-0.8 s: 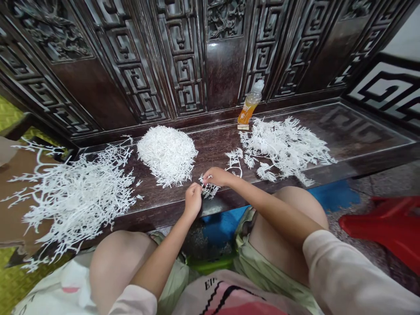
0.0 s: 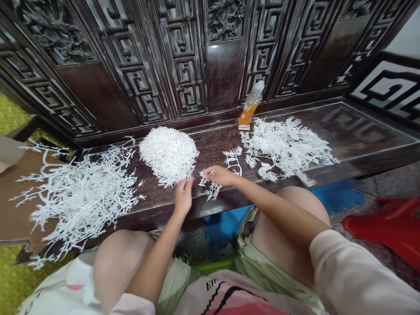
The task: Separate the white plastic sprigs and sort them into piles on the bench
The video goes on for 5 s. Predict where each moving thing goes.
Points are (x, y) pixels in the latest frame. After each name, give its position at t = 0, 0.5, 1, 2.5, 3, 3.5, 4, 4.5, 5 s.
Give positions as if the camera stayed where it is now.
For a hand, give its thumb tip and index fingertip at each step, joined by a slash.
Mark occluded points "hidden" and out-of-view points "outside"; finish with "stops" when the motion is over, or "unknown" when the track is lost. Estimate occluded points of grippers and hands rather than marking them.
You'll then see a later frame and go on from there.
left hand: (190, 180)/(193, 181) (198, 183)/(199, 185) (199, 184)/(200, 193) (198, 188)/(201, 192) (192, 190)/(192, 195) (196, 184)/(198, 182) (207, 188)/(208, 189) (201, 186)/(204, 188) (197, 192)/(198, 201)
right hand: (202, 177)/(202, 181) (206, 172)/(206, 177) (202, 180)/(202, 183) (202, 190)/(202, 191) (215, 176)/(214, 178) (201, 180)/(202, 184) (199, 180)/(198, 181) (197, 183)/(197, 184) (206, 168)/(209, 171)

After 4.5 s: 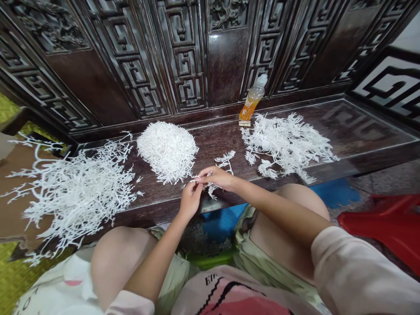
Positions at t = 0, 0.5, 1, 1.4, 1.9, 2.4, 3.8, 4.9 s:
left hand: (201, 183)/(204, 185) (197, 189)/(198, 198) (188, 177)/(191, 178) (205, 184)/(206, 186) (193, 178)/(198, 185) (201, 180)/(202, 186) (182, 174)/(182, 172) (193, 176)/(188, 186)
right hand: (198, 180)/(197, 181) (207, 164)/(209, 168) (200, 171)/(199, 174) (198, 175)/(197, 176) (199, 179)/(201, 178) (198, 179)/(201, 178) (199, 182)/(201, 187) (200, 185)/(205, 191)

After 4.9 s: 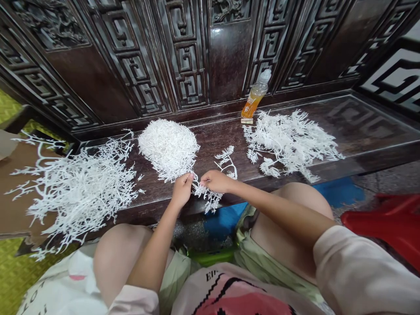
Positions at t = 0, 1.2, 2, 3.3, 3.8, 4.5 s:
white plastic branch with sprigs: (216, 180) (220, 176) (217, 175) (228, 165) (223, 172) (222, 173)
left hand: (194, 174)/(189, 184) (179, 173)/(179, 174) (200, 178)/(199, 184) unknown
right hand: (201, 183)/(206, 189) (206, 182)/(207, 186) (203, 184)/(206, 187) (212, 169)/(215, 173) (203, 179)/(203, 184) (202, 181)/(205, 186)

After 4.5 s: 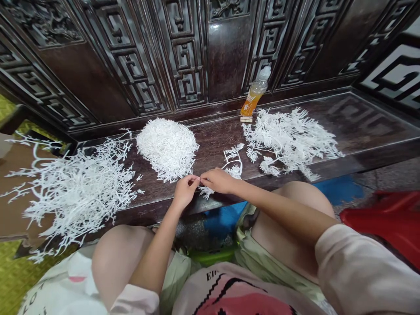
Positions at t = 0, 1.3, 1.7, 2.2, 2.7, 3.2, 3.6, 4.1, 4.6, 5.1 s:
left hand: (200, 178)/(201, 181) (201, 178)/(200, 177) (196, 176)/(197, 177) (195, 176)/(195, 177) (198, 178)/(200, 187) (163, 168)/(168, 173) (177, 171)/(174, 167) (196, 174)/(200, 182) (165, 172)/(171, 173) (180, 170)/(177, 166)
right hand: (201, 181)/(205, 186) (200, 172)/(199, 177) (203, 169)/(202, 173) (199, 179)/(200, 184) (200, 183)/(201, 190) (203, 189)/(203, 195) (203, 179)/(201, 185) (201, 181)/(202, 187) (202, 184)/(203, 190) (203, 175)/(203, 181)

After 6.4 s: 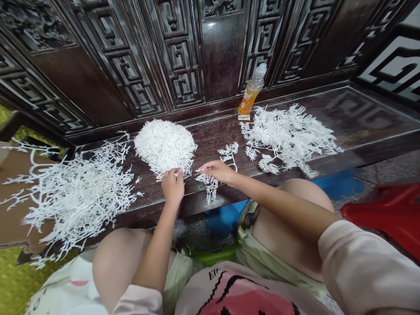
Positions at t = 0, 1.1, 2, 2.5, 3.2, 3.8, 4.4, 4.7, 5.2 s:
left hand: (181, 171)/(181, 170) (199, 177)/(201, 182) (197, 178)/(198, 183) (183, 183)/(186, 190) (194, 175)/(195, 177) (197, 177)/(198, 178) (195, 178)/(196, 185) stops
right hand: (200, 170)/(197, 172) (196, 173)/(196, 175) (202, 172)/(204, 175) (212, 155)/(214, 161) (200, 175)/(200, 178) (198, 173)/(199, 175) (197, 177)/(200, 180) (198, 174)/(200, 176) (197, 174)/(200, 176)

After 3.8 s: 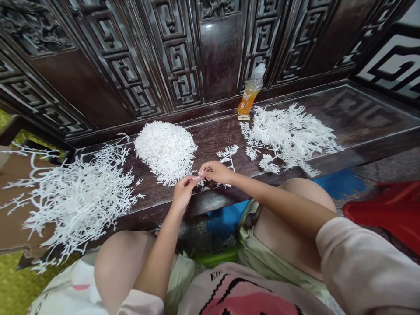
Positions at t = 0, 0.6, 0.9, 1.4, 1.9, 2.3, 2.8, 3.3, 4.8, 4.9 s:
left hand: (198, 178)/(199, 179) (196, 180)/(197, 186) (196, 180)/(196, 187) (194, 182)/(196, 188) (194, 183)/(196, 188) (179, 179)/(182, 178) (198, 178)/(200, 180) (198, 179)/(199, 184) (176, 176)/(175, 172) (181, 176)/(182, 173)
right hand: (200, 174)/(200, 176) (198, 178)/(202, 181) (200, 175)/(201, 177) (198, 175)/(201, 177) (200, 170)/(201, 174) (206, 164)/(209, 170) (199, 179)/(200, 182) (201, 176)/(202, 178) (205, 169)/(206, 172) (203, 172)/(205, 174)

